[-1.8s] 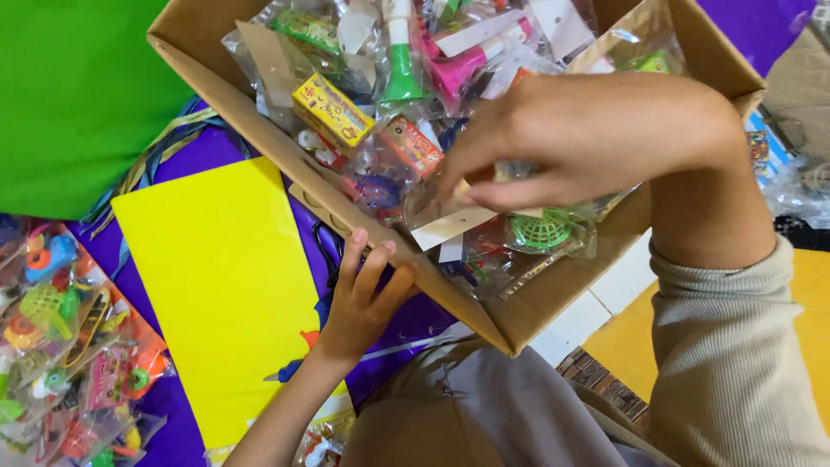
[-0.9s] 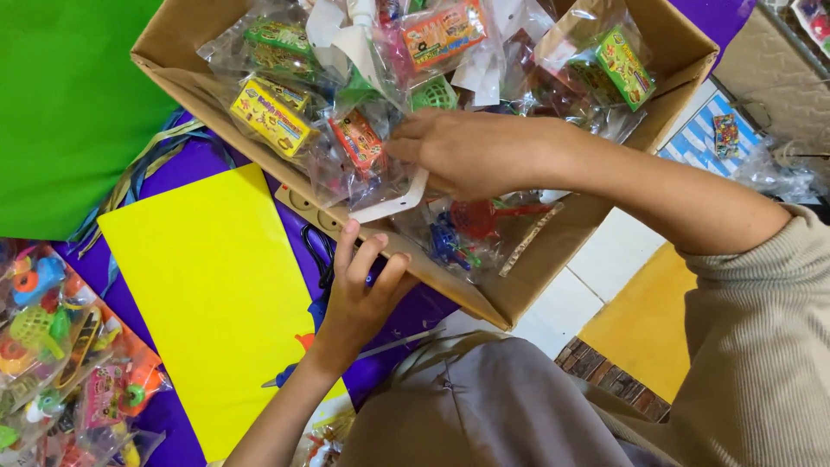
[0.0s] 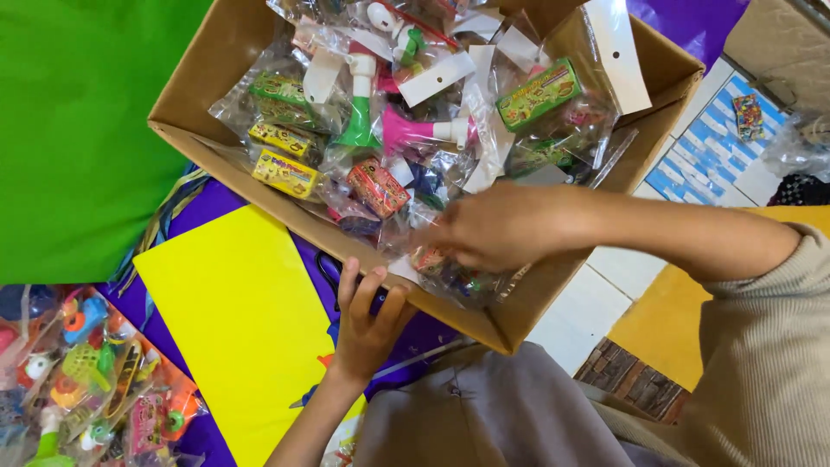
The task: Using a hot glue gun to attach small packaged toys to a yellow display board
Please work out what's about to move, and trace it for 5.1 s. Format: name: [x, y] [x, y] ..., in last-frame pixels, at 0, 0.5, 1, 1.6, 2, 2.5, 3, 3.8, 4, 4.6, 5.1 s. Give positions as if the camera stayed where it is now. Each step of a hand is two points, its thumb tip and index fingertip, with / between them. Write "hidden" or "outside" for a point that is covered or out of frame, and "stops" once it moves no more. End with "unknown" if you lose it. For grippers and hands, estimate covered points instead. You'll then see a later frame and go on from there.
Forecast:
cardboard box of toys: [431, 156] [437, 152] [435, 157] [452, 151] [455, 163] [459, 157] [459, 158] [462, 150] [464, 138] [456, 134] [398, 127]
clear packet with dark red toy: hidden hidden hidden hidden [378, 151] [378, 151] [378, 151] [369, 127] [351, 117] [254, 371] outside
bagged green toy horn: [361, 117] [361, 117] [373, 145] [387, 150] [432, 223] [419, 180] stops
bagged orange toy box: [431, 254] [453, 272] stops
left hand: [417, 290]/[403, 288] [416, 294]/[404, 288] [412, 298]/[405, 287] [413, 298]/[404, 286] [409, 291]/[399, 293] [413, 302]/[412, 293] [414, 301]/[412, 293] [419, 300]/[412, 293] [421, 298]/[411, 293] [379, 373]/[316, 303] [284, 445]/[253, 444]
right hand: [450, 254]/[407, 237] [424, 111]/[397, 6] [427, 223]/[427, 215] [384, 127]/[353, 47] [438, 208]/[439, 207] [422, 96]/[397, 34] [415, 124]/[390, 95] [408, 92]/[403, 91] [403, 70]/[384, 67] [300, 269]/[259, 244] outside/[280, 453]

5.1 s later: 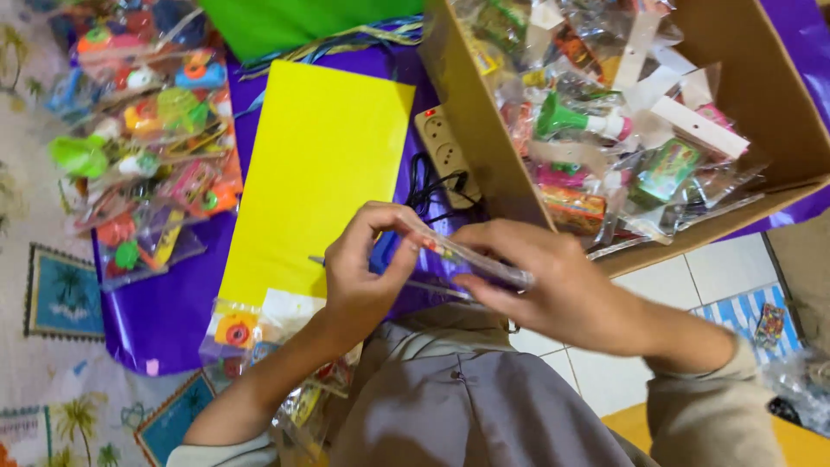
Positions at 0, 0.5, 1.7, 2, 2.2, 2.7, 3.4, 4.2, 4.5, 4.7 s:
blue hot glue gun: [380, 254] [380, 254] [353, 248] [311, 243] [302, 240] [280, 261] [272, 262] stops
clear packet with dark red toy: [460, 253] [357, 303] [179, 390] [185, 384] [196, 377] [192, 365] [193, 351] stops
left hand: [415, 246]/[407, 223] [364, 290]/[354, 287] [173, 378]/[179, 361] [175, 364]/[183, 351] [186, 358]/[193, 348] [192, 343]/[198, 339] [189, 340]/[197, 336] [195, 340]/[204, 335] stops
right hand: [467, 287]/[456, 242] [362, 342]/[353, 322] [367, 259]/[344, 243] [324, 262]/[317, 261] [308, 265]/[313, 268] [291, 279]/[289, 271] [280, 280]/[281, 265] [272, 280]/[278, 264] stops

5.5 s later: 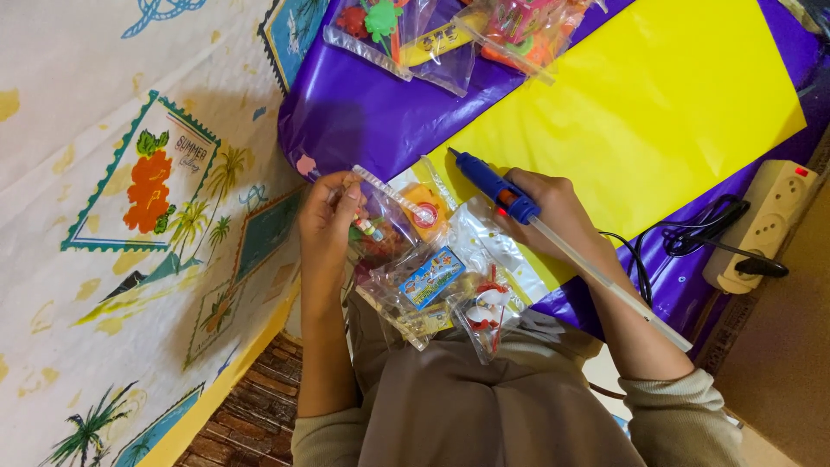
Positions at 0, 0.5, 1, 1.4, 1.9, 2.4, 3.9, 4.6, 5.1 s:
blue hot glue gun: [497, 187] [495, 195] [510, 205] [531, 183] [502, 182] [493, 176] [499, 174] [532, 177] [552, 203]
clear packet with dark red toy: [380, 224] [379, 222] [384, 221] [410, 214] [409, 214] [411, 217] [414, 235] [405, 237] [379, 217]
left hand: [355, 186]/[358, 179] [356, 182]/[359, 175] [372, 167]/[376, 159] [439, 173]/[441, 160] [438, 168]/[442, 147] [446, 159]/[449, 144] [433, 146]/[446, 144] [442, 158]/[460, 142] [474, 197]/[462, 162]
right hand: [489, 218]/[501, 195] [494, 227]/[503, 196] [538, 240]/[529, 204] [499, 214]/[518, 205] [483, 203]/[496, 192] [481, 202]/[495, 186] [488, 202]/[502, 182] [511, 196]/[522, 191] [525, 220]/[535, 224]

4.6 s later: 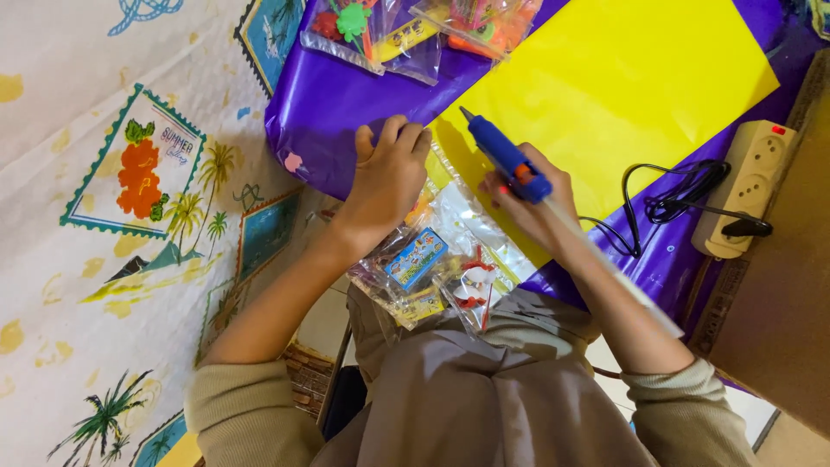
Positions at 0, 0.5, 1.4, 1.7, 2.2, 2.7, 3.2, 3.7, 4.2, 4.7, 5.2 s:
blue hot glue gun: [507, 157] [529, 181] [535, 177] [503, 182] [488, 173] [487, 173] [485, 175] [483, 174] [484, 176] [484, 183] [473, 202]
clear packet with dark red toy: [393, 227] [368, 211] [391, 225] stops
left hand: [423, 149]/[438, 131] [459, 186]/[444, 152] [437, 142]/[427, 158] [430, 135]/[433, 148] [420, 124]/[429, 139] stops
right hand: [488, 178]/[498, 171] [504, 199]/[514, 203] [507, 185]/[527, 203] [494, 201]/[502, 204] [480, 190]/[493, 192] [472, 192]/[488, 194] [472, 193]/[491, 197] [472, 191]/[493, 196] [474, 195]/[493, 199] [481, 204]/[491, 197] [493, 204]/[493, 194]

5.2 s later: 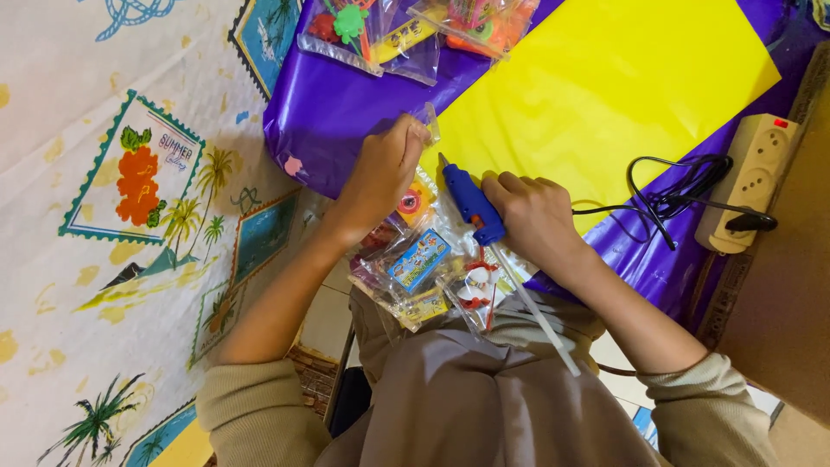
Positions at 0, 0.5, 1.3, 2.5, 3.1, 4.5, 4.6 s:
blue hot glue gun: [472, 202] [520, 185] [540, 172] [541, 182] [543, 187] [494, 190] [494, 190]
clear packet with dark red toy: [385, 226] [389, 225] [366, 210] [363, 211] [368, 202] stops
left hand: [421, 129]/[427, 139] [436, 152]/[439, 146] [454, 187]/[442, 148] [457, 189]/[442, 152] [447, 153]/[443, 151] [437, 153]/[439, 155] [437, 153]/[438, 155]
right hand: [492, 203]/[492, 194] [523, 215]/[523, 194] [533, 192]/[545, 198] [527, 199]/[540, 210] [532, 204]/[540, 210] [490, 214]/[502, 196] [489, 215]/[502, 196]

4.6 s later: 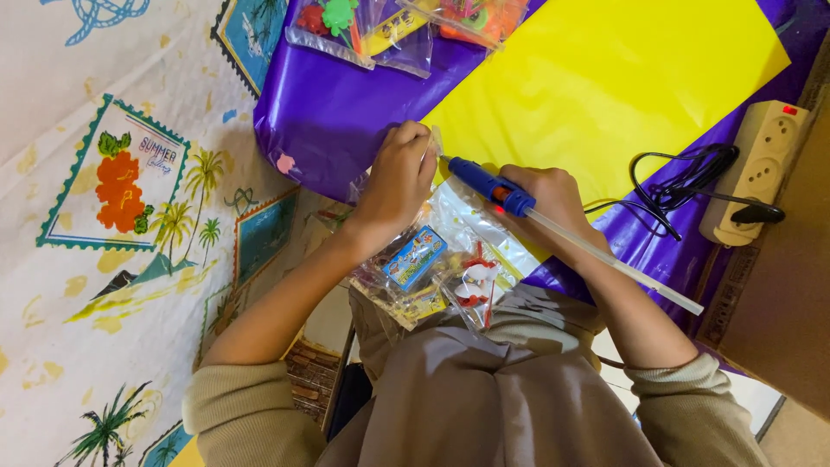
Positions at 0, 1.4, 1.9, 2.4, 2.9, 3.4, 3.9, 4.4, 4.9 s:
blue hot glue gun: [493, 187] [488, 189] [489, 191] [491, 193] [490, 198] [489, 207] [485, 206] [522, 160] [558, 172]
left hand: [434, 150]/[435, 152] [436, 147]/[437, 149] [436, 147]/[438, 149] [435, 149]/[436, 151] [431, 148]/[435, 147] [433, 147]/[437, 146] [435, 147]/[439, 143] [442, 157]/[446, 154] [445, 181]/[446, 158]
right hand: [488, 212]/[501, 193] [498, 216]/[502, 194] [498, 218]/[501, 195] [498, 218]/[502, 199] [503, 217]/[504, 202] [510, 207]/[508, 199] [514, 216]/[511, 203] [523, 190]/[541, 193] [546, 195]/[561, 215]

